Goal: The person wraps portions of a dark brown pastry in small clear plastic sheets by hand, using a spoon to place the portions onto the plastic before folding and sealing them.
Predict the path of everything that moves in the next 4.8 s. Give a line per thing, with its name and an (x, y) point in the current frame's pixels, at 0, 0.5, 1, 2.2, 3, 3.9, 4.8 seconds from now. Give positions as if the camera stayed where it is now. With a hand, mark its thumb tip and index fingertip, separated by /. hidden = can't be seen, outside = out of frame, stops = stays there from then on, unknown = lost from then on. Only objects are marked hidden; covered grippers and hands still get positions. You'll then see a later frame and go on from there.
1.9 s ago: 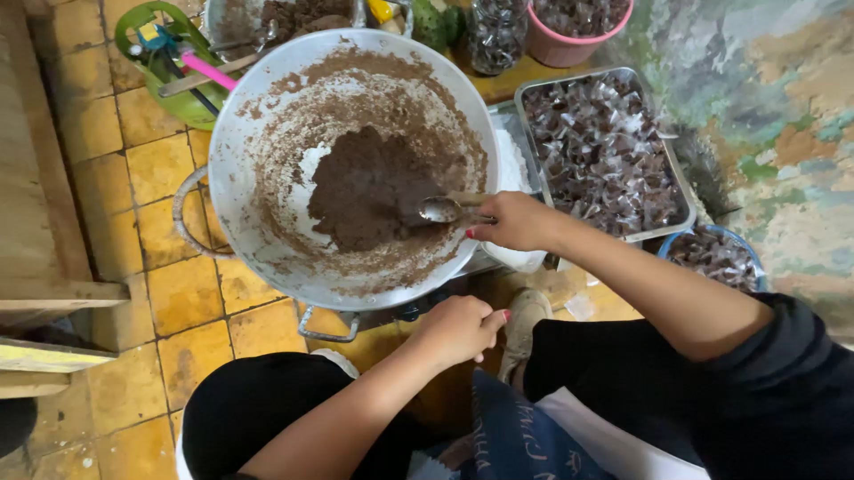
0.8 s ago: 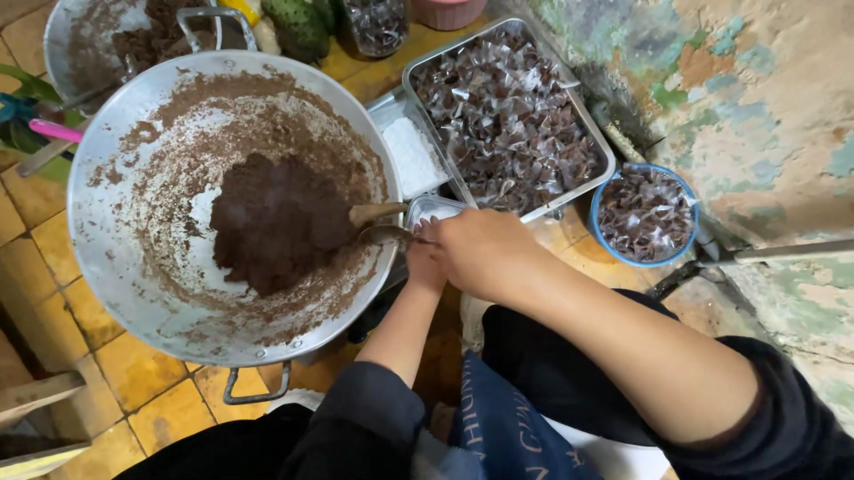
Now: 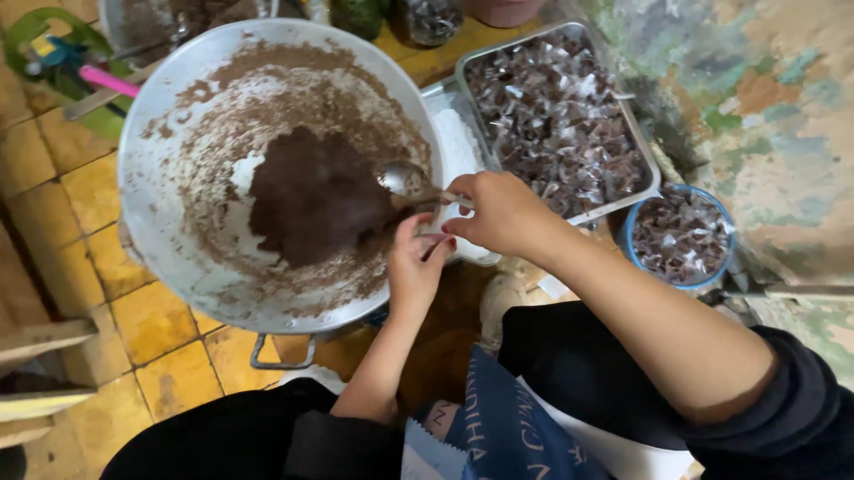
metal spoon: (427, 189) (365, 230) (335, 209) (339, 206) (302, 190) (311, 180) (329, 177)
small clear plastic sheet: (440, 229) (388, 267) (350, 246) (343, 231) (295, 234) (209, 226) (198, 227)
left hand: (449, 243)/(432, 218) (389, 275)/(355, 245) (403, 320)/(397, 330) (404, 329)/(402, 325) (269, 232)/(263, 226) (184, 220)/(182, 217) (176, 223)/(175, 219)
right hand: (449, 228)/(451, 201) (390, 254)/(395, 240) (350, 229)/(374, 228) (356, 226)/(363, 217) (314, 213)/(325, 217) (314, 176)/(319, 175) (351, 161)/(348, 166)

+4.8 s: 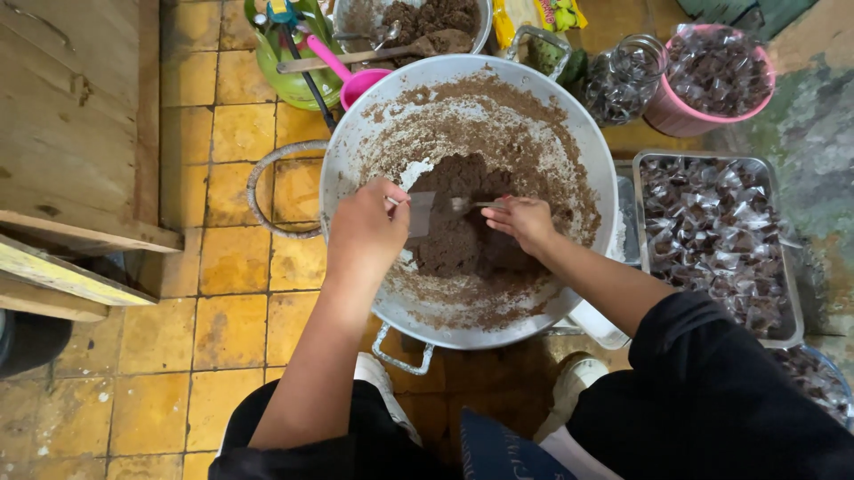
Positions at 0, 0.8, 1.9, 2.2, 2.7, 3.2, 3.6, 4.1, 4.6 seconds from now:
metal spoon: (480, 204) (482, 202) (486, 210) (522, 180) (557, 158) (536, 178) (533, 184) (513, 206) (508, 213)
small clear plastic sheet: (418, 213) (404, 220) (405, 214) (408, 197) (426, 187) (455, 180) (456, 184) (462, 174) (461, 179)
small portion of brown pastry: hidden hidden hidden (480, 178) (507, 149) (475, 175) (477, 174) (455, 185) (453, 186)
left hand: (405, 203)/(402, 199) (388, 211)/(386, 195) (389, 208)/(388, 203) (389, 195)/(393, 186) (403, 191)/(410, 172) (434, 194)/(447, 176) stops
right hand: (509, 199)/(500, 201) (497, 205)/(493, 203) (515, 202)/(508, 205) (569, 174)/(558, 178) (629, 157)/(613, 162) (602, 171)/(585, 176) (576, 186)/(562, 186) (547, 231)/(541, 212) (548, 241)/(539, 222)

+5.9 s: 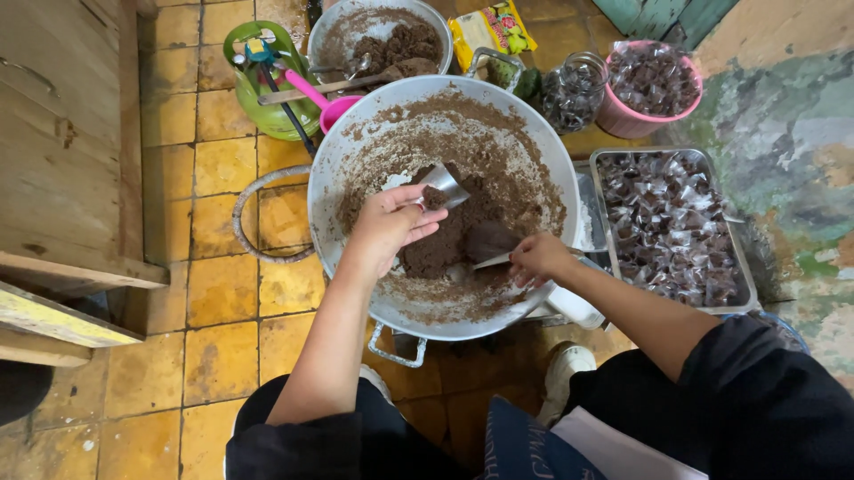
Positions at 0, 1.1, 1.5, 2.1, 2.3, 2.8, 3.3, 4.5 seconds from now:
metal spoon: (486, 263) (507, 269) stops
small clear plastic sheet: (442, 188) (462, 222) (461, 229) (460, 237) (461, 237) (462, 235) (459, 234) (471, 230)
small portion of brown pastry: (432, 197) (451, 226) (454, 232) (456, 238) hidden hidden hidden hidden
left hand: (418, 208)/(426, 190) (436, 228)/(453, 219) (442, 228)/(456, 215) (452, 227)/(467, 217) (452, 232)/(473, 220) (474, 248)/(459, 192) (471, 243)/(452, 189) (448, 234)/(436, 174)
right hand: (515, 256)/(512, 260) (494, 240)/(482, 231) (477, 244)/(473, 235) (476, 233)/(473, 227) (476, 231)/(474, 225) (474, 232)/(480, 223) (473, 234)/(475, 224) (482, 215)/(485, 203)

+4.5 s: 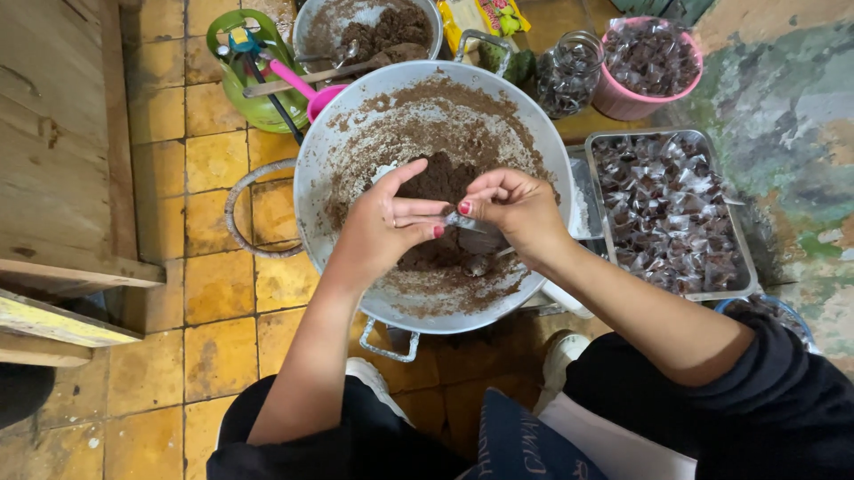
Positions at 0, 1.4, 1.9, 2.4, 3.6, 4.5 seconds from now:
left hand: (432, 225)/(419, 162) (443, 227)/(443, 196) (444, 219)/(430, 211) (451, 219)/(454, 212) (452, 224)/(457, 215) (463, 224)/(470, 201)
right hand: (468, 204)/(471, 192) (466, 215)/(474, 210) (474, 205)/(487, 200) (479, 205)/(493, 198) (480, 216)/(491, 215) (477, 211)/(481, 181)

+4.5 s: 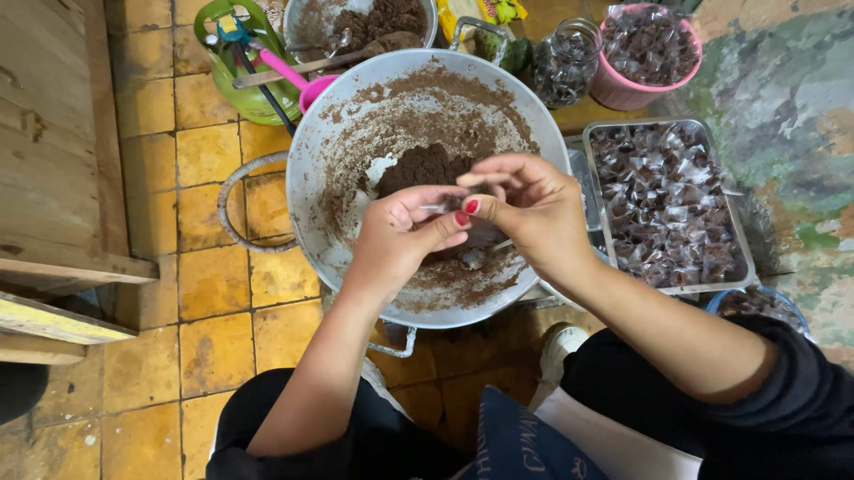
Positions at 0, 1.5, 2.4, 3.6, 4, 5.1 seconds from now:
small clear plastic sheet: (450, 207) (488, 186) (487, 169) stops
small portion of brown pastry: (452, 203) (486, 183) (486, 170) (488, 169) (493, 171) (482, 170)
left hand: (459, 218)/(466, 194) (465, 186)/(475, 183) (452, 176)/(462, 169) (480, 194)/(474, 166) (486, 195)/(481, 163) (449, 175)/(462, 163)
right hand: (474, 204)/(478, 173) (512, 188)/(507, 181) (511, 191)/(515, 171) (509, 187)/(511, 176) (508, 187)/(508, 179) (513, 184)/(514, 149)

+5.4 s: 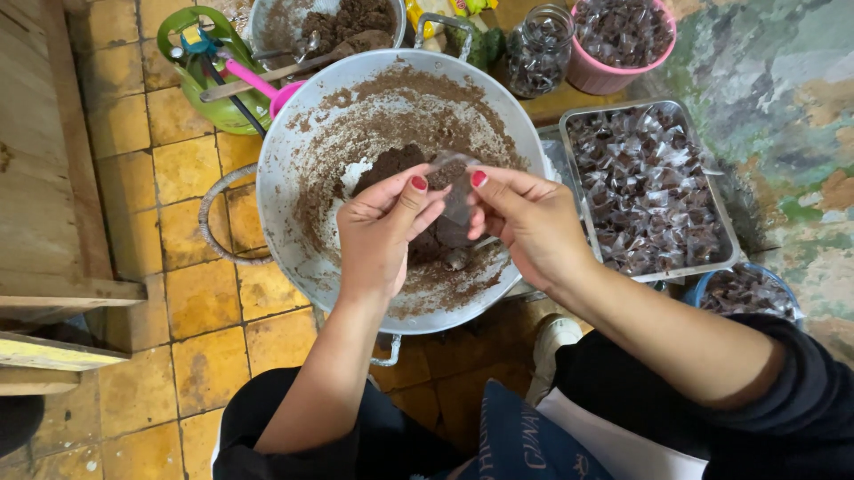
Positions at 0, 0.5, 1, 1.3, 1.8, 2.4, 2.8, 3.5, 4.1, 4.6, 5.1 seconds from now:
small clear plastic sheet: (454, 183) (458, 187) (454, 184) (454, 186) (455, 187) (444, 177) (454, 180) (459, 184) (461, 187) (467, 201) (468, 198)
small portion of brown pastry: (448, 176) (454, 178) (452, 176) (451, 181) (448, 181) (435, 179) (450, 184) (459, 188) (463, 182) (470, 196) (467, 194)
left hand: (417, 182)/(428, 170) (428, 187)/(436, 173) (425, 187)/(432, 174) (429, 189)/(434, 176) (424, 185)/(433, 175) (411, 182)/(425, 169) (428, 189)/(442, 177) (439, 194)/(448, 183) (456, 207)/(451, 178) (463, 215)/(446, 161) (447, 210)/(449, 188)
right hand: (486, 182)/(468, 175) (480, 184)/(469, 166) (481, 186)/(476, 166) (474, 197)/(464, 175) (482, 182)/(471, 173) (474, 204)/(467, 184) (476, 190)/(474, 183) (478, 181)/(477, 174) (474, 184)/(470, 167) (478, 187)/(473, 184) (487, 181)/(482, 178)

